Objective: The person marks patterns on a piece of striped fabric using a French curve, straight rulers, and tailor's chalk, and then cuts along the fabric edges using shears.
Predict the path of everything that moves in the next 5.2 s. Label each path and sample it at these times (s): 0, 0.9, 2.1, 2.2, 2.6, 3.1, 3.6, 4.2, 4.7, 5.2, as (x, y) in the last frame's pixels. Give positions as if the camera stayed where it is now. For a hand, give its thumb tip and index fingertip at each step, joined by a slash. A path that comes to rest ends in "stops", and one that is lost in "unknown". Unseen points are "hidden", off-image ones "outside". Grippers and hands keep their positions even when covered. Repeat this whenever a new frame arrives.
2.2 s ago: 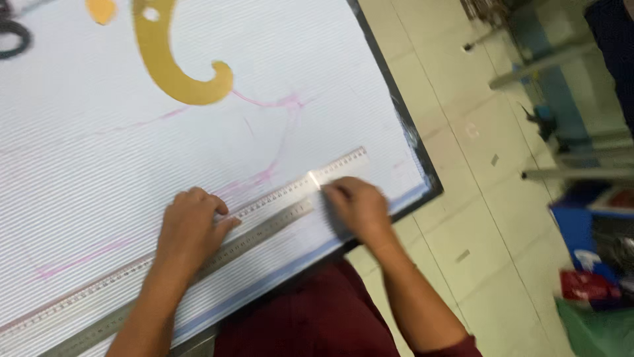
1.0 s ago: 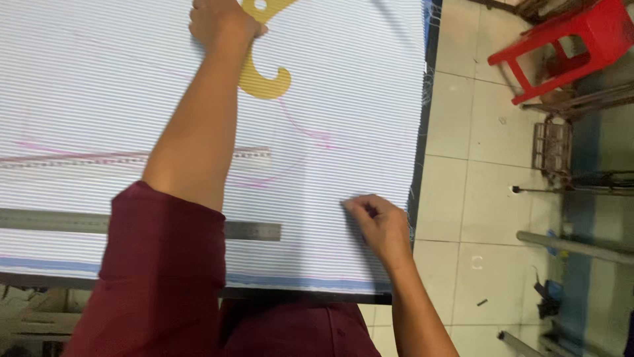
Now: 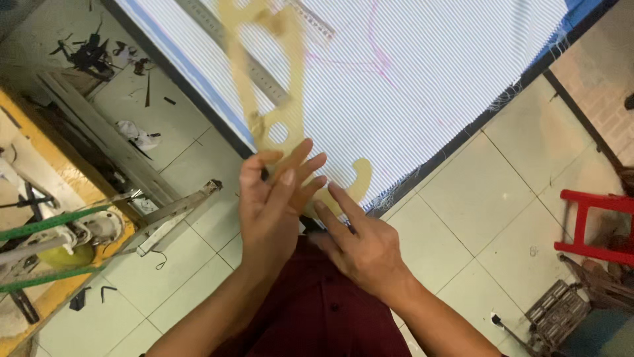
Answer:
yellow French curve: (260, 20) (278, 202) (290, 215) (298, 209) (294, 212) (290, 212) (289, 215) (285, 217) (277, 221) (266, 227)
pink tailor's chalk: hidden (417, 224) (426, 225) (424, 224) (427, 224) (427, 223) (431, 221) (404, 154) (394, 161) (368, 156)
left hand: (290, 177)/(282, 159) (345, 210)/(336, 190) (359, 189)/(337, 177) (361, 189)/(340, 177) (373, 183)/(348, 173) (376, 183)/(349, 173) (382, 182)/(349, 175) (390, 181)/(354, 173) (388, 181)/(353, 173) (385, 183)/(351, 175)
right hand: (315, 236)/(326, 208) (393, 195)/(391, 202) (395, 204)/(397, 214) (395, 204)/(396, 214) (395, 201)/(396, 212) (395, 201)/(396, 211) (401, 199)/(401, 209) (403, 160)/(404, 144) (391, 161)/(394, 148) (367, 159)/(362, 148)

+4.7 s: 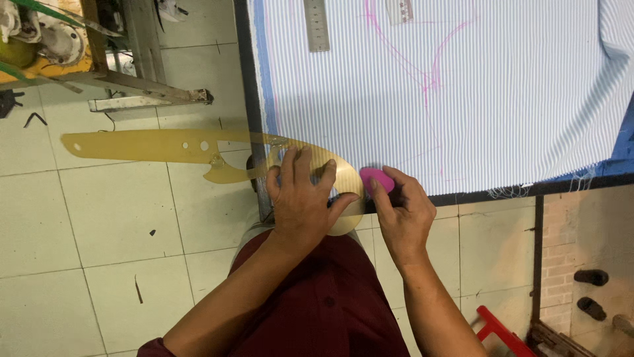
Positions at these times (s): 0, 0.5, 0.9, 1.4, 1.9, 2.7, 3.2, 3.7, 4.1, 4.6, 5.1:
pink tailor's chalk: (376, 179) (357, 157) (315, 135) (322, 137) (374, 176) (367, 215) (384, 175) (372, 183) (349, 159) (309, 142) (391, 208)
right hand: (374, 178)/(386, 168) (354, 159)/(357, 146) (311, 137)/(309, 121) (320, 139)/(311, 122) (368, 181)/(369, 163) (366, 212)/(365, 209) (382, 181)/(393, 165) (371, 186)/(382, 174) (347, 164)/(351, 152) (306, 144)/(302, 130) (387, 206)/(391, 188)

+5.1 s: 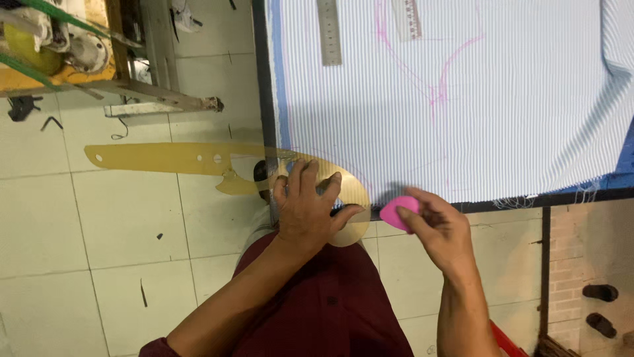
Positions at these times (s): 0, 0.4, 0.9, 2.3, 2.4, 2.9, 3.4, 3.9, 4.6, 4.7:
yellow French curve: (233, 162) (240, 164) (239, 171) outside outside outside outside outside outside outside
clear plastic ruler: (406, 18) (406, 18) (406, 18) (406, 18) (406, 18) (406, 18) (406, 18) (406, 18) outside outside
pink tailor's chalk: (399, 212) (365, 229) (355, 231) (406, 261) (384, 223) (322, 192) (351, 102) (371, 11) (363, 16) outside
left hand: (362, 206)/(338, 177) (343, 189)/(334, 174) (242, 161)/(239, 134) outside outside outside outside outside outside outside
right hand: (395, 211)/(399, 193) (362, 223)/(360, 222) (356, 223)/(358, 222) (408, 254)/(406, 249) (390, 224)/(388, 218) (331, 193)/(332, 192) (362, 101)/(356, 100) (377, 6)/(372, 12) (365, 8)/(362, 16) outside

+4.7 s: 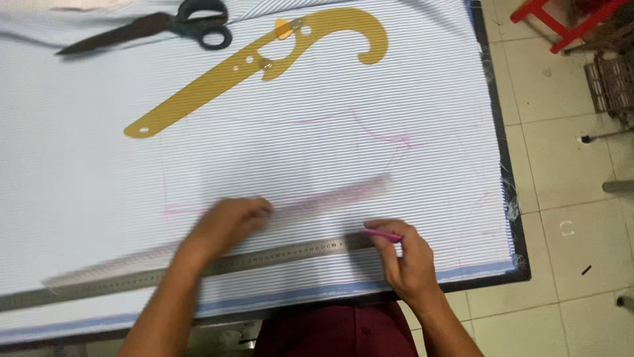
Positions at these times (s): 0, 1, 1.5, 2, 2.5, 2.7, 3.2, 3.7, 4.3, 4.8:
clear plastic ruler: (228, 233) (290, 143) (309, 188) (310, 192) (311, 191) (310, 192) (353, 254) (344, 254) (346, 251) (416, 230)
pink tailor's chalk: (382, 235) (538, 210) (520, 168) (503, 130) (478, 123) (478, 129) (526, 186) (521, 190) (525, 193) (578, 246)
left hand: (267, 224)/(270, 217) (352, 95)/(345, 86) (378, 169)/(381, 146) (379, 167)/(381, 147) (379, 162)/(378, 148) (380, 163)/(378, 151) (416, 232)/(424, 207) (412, 234)/(412, 209) (412, 234)/(416, 209) unknown
right hand: (376, 236)/(375, 228) (547, 203)/(533, 202) (513, 166)/(512, 167) (495, 131)/(498, 137) (476, 125)/(478, 125) (478, 130)/(479, 130) (521, 188)/(520, 192) (517, 193)/(520, 194) (519, 193)/(521, 189) (575, 246)/(566, 233)

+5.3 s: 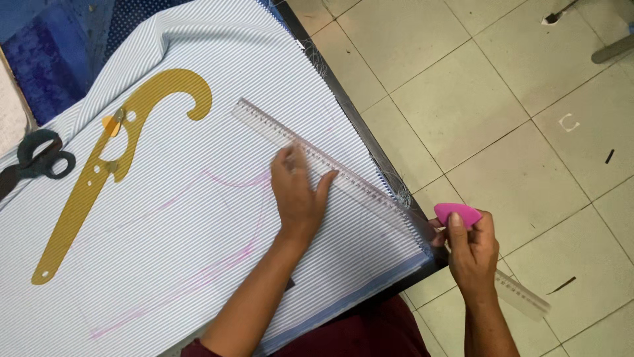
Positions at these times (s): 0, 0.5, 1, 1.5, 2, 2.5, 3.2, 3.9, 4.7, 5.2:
clear plastic ruler: (381, 203) (384, 200) (382, 197) (378, 197) (373, 196) (356, 189) (372, 198) (379, 210) (169, 290) (183, 305)
pink tailor's chalk: (458, 215) (453, 209) (451, 213) (452, 219) (428, 192) (314, 123) (362, 162) (482, 248) (302, 282) (324, 131)
left hand: (336, 173)/(289, 145) (337, 172)/(317, 152) (338, 172)/(319, 152) (337, 174)/(319, 153) (337, 173)/(323, 159) (338, 172)/(326, 158) (357, 185)/(347, 181) (365, 197)/(347, 181) (183, 291)/(177, 289) (185, 301)/(178, 309)
right hand: (453, 213)/(450, 216) (448, 208)/(448, 212) (448, 212)/(449, 217) (448, 220)/(449, 226) (419, 191)/(426, 197) (313, 127)/(321, 127) (365, 168)/(367, 164) (485, 246)/(483, 251) (301, 285)/(305, 284) (327, 139)/(326, 133)

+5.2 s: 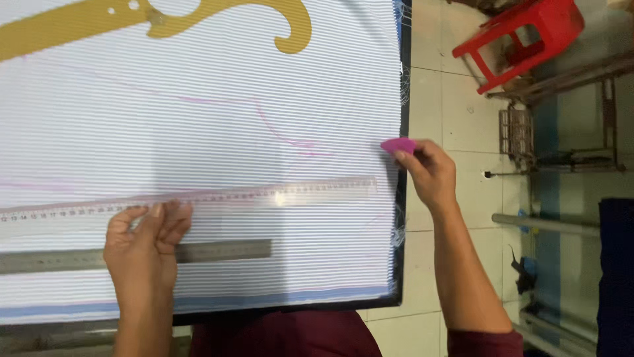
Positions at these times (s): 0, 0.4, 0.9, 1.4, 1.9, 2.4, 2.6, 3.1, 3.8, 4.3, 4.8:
clear plastic ruler: (154, 210) (193, 214) (198, 214) (190, 216) (188, 214) (188, 213) (187, 214) (180, 209) (174, 199) (168, 185) (163, 174)
pink tailor's chalk: (399, 146) (381, 131) (381, 131) (379, 132) (377, 133) (373, 134) (369, 136) (362, 139) (352, 142) (342, 144) (332, 145)
left hand: (160, 207)/(143, 211) (195, 212)/(179, 218) (195, 215)/(181, 220) (190, 214)/(176, 222) (184, 212)/(166, 223) (184, 211)/(165, 224) (184, 211)/(166, 226) (177, 206)/(159, 218) (172, 196)/(153, 214) (168, 183)/(147, 191) (166, 170)/(142, 184)
right hand: (397, 154)/(397, 148) (381, 134)/(376, 131) (383, 133)/(375, 131) (382, 134)/(375, 131) (380, 135)/(373, 131) (376, 137)/(370, 132) (372, 139)/(365, 134) (365, 141)/(358, 138) (354, 146)/(347, 141) (345, 147)/(339, 143) (334, 148)/(326, 144)

